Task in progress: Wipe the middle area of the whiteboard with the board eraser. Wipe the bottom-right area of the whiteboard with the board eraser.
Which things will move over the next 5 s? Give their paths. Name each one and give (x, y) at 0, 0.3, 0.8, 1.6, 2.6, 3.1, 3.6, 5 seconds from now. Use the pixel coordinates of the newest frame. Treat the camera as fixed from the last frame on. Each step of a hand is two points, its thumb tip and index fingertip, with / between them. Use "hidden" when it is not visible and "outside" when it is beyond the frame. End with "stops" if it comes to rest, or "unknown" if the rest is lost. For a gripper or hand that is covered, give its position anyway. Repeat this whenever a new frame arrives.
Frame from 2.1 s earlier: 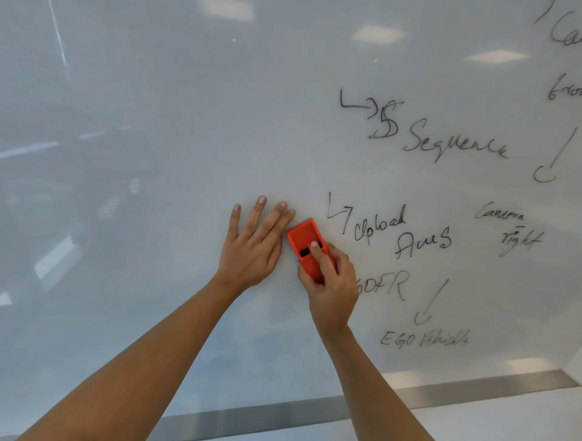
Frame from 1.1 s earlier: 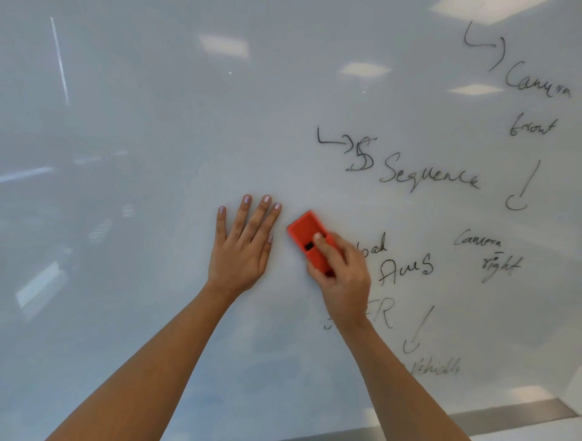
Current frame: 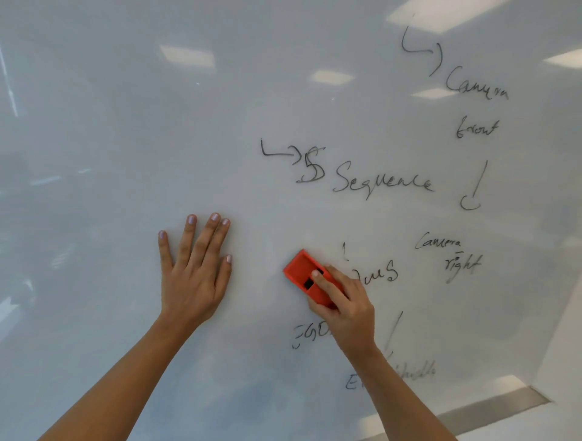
red board eraser: (313, 279) (340, 258) (338, 268) (371, 274) (367, 294) (341, 306) (327, 322) (307, 356)
left hand: (223, 252)/(218, 218) (264, 253)/(273, 224) (295, 271)/(306, 239) (295, 270)/(306, 239) (319, 265)/(334, 237) (318, 267)/(332, 237) (303, 286)/(317, 259) (303, 287)/(317, 260)
right hand: (313, 292)/(317, 268) (328, 271)/(344, 249) (327, 282)/(344, 258) (355, 277)/(379, 263) (352, 298)/(375, 284) (326, 318)/(349, 298) (313, 335)/(333, 314) (308, 370)/(307, 348)

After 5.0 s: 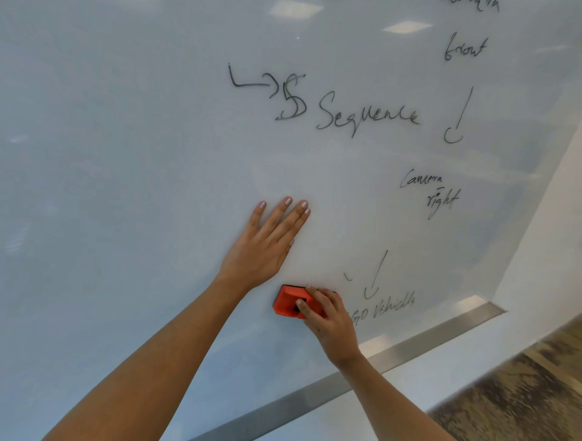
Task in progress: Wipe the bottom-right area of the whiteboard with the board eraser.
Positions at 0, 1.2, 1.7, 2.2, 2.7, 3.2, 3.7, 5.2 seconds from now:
red board eraser: (300, 302) (363, 271) (369, 268) (364, 274) (363, 296) (384, 282) (397, 294) (364, 314)
left hand: (291, 236)/(305, 207) (319, 246)/(342, 221) (338, 246)/(357, 219) stops
right hand: (302, 315)/(300, 295) (351, 271)/(369, 264) (362, 263)/(377, 263) (364, 267)/(377, 271) (366, 287)/(374, 297) (388, 273)/(396, 282) (399, 284)/(409, 291) (367, 302)/(375, 312)

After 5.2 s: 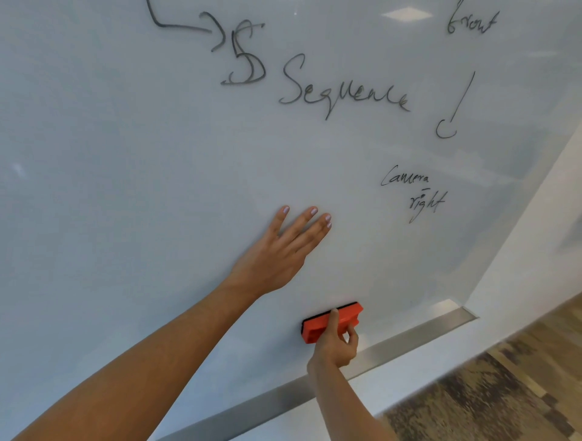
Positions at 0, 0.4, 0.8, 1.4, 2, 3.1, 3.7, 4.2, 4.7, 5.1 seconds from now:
red board eraser: (331, 322) (311, 342) (321, 341) (320, 319) (341, 268) (380, 221) (415, 209) (417, 212) (430, 208) (420, 235)
left hand: (304, 249)/(328, 221) (305, 249)/(328, 221) (304, 249)/(328, 221) (304, 250)/(328, 222) (303, 249)/(327, 220) (305, 228)/(333, 199) (334, 196)/(353, 158) stops
right hand: (335, 310)/(344, 320) (316, 327)/(320, 339) (320, 328)/(327, 340) (321, 305)/(331, 320) (334, 265)/(358, 263) (368, 219)/(394, 207) (417, 196)/(439, 201) (420, 201)/(440, 205) (435, 194)/(455, 198) (425, 223)/(440, 227)

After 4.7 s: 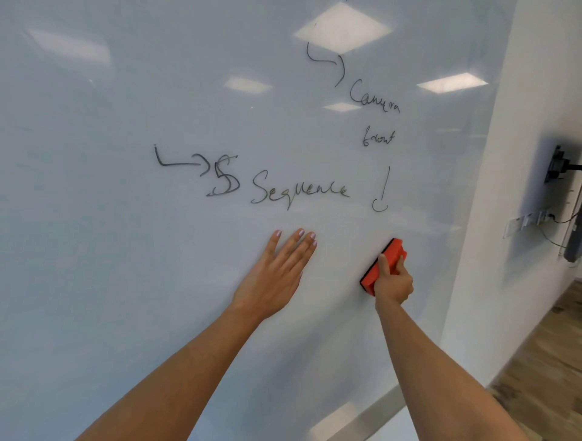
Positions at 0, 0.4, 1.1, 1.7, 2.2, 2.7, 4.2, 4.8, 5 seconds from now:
red board eraser: (382, 266) (379, 290) (364, 257) (366, 220) (374, 220) (377, 200) (300, 209) (278, 201) (281, 178)
left hand: (302, 269)/(313, 236) (302, 269)/(313, 236) (302, 269)/(312, 236) (301, 270)/(312, 237) (300, 270)/(310, 237) (300, 270)/(310, 236) (208, 270)/(206, 227) (184, 273)/(178, 221) (184, 269)/(177, 214)
right hand: (383, 255)/(399, 256) (381, 279)/(394, 282) (358, 252)/(379, 245) (362, 213)/(382, 204) (369, 214)/(389, 205) (371, 195)/(390, 183) (288, 224)/(303, 195) (269, 215)/(283, 183) (267, 191)/(287, 159)

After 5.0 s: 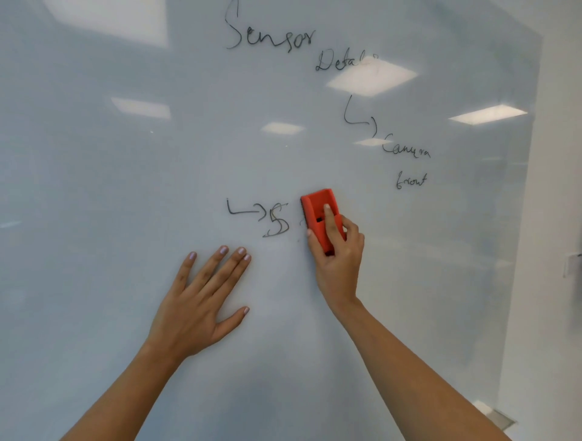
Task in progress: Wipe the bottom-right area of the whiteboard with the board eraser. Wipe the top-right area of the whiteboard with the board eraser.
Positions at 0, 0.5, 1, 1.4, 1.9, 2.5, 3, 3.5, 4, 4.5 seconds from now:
red board eraser: (324, 221) (296, 226) (271, 219) (268, 194) (264, 173) (264, 162) (267, 120) (254, 69) (243, 45) (259, 60)
left hand: (242, 299)/(239, 252) (224, 243)/(203, 192) (223, 242)/(185, 190) (224, 242)/(188, 191) (224, 243)/(188, 192) (221, 162)/(173, 103) (223, 102)/(184, 41) (223, 108)/(185, 48) (222, 109)/(186, 51) (221, 112)/(185, 54)
right hand: (311, 232)/(329, 205) (286, 238)/(299, 209) (264, 232)/(270, 201) (257, 207)/(260, 179) (255, 187)/(256, 160) (258, 177)/(256, 149) (260, 137)/(259, 104) (246, 85)/(245, 50) (239, 66)/(230, 26) (254, 80)/(245, 40)

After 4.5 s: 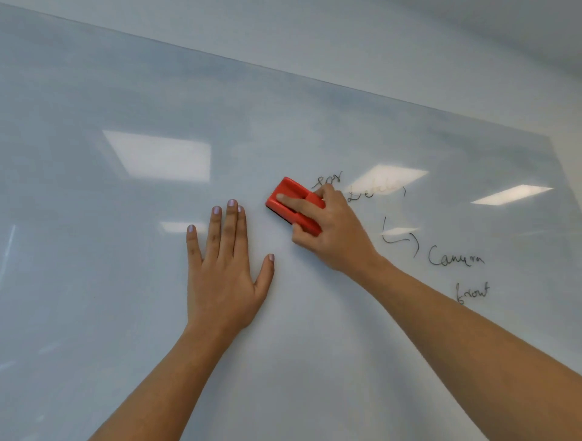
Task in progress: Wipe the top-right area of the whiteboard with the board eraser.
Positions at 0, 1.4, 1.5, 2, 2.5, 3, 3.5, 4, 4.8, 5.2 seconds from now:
red board eraser: (297, 206) (355, 199) (364, 208) (386, 207) (400, 221) (424, 247) (436, 262) (453, 266) (454, 276) (467, 269)
left hand: (264, 254)/(233, 210) (322, 246)/(305, 205) (321, 246)/(304, 205) (322, 247)/(304, 206) (321, 247)/(304, 206) (323, 247)/(303, 206) (323, 247)/(307, 210) (402, 291)/(392, 253) stops
right hand: (293, 221)/(284, 192) (347, 209)/(346, 181) (360, 219)/(355, 192) (383, 218)/(378, 194) (395, 233)/(390, 209) (413, 256)/(417, 231) (425, 270)/(428, 246) (444, 272)/(449, 251) (446, 287)/(447, 260) (459, 276)/(462, 256)

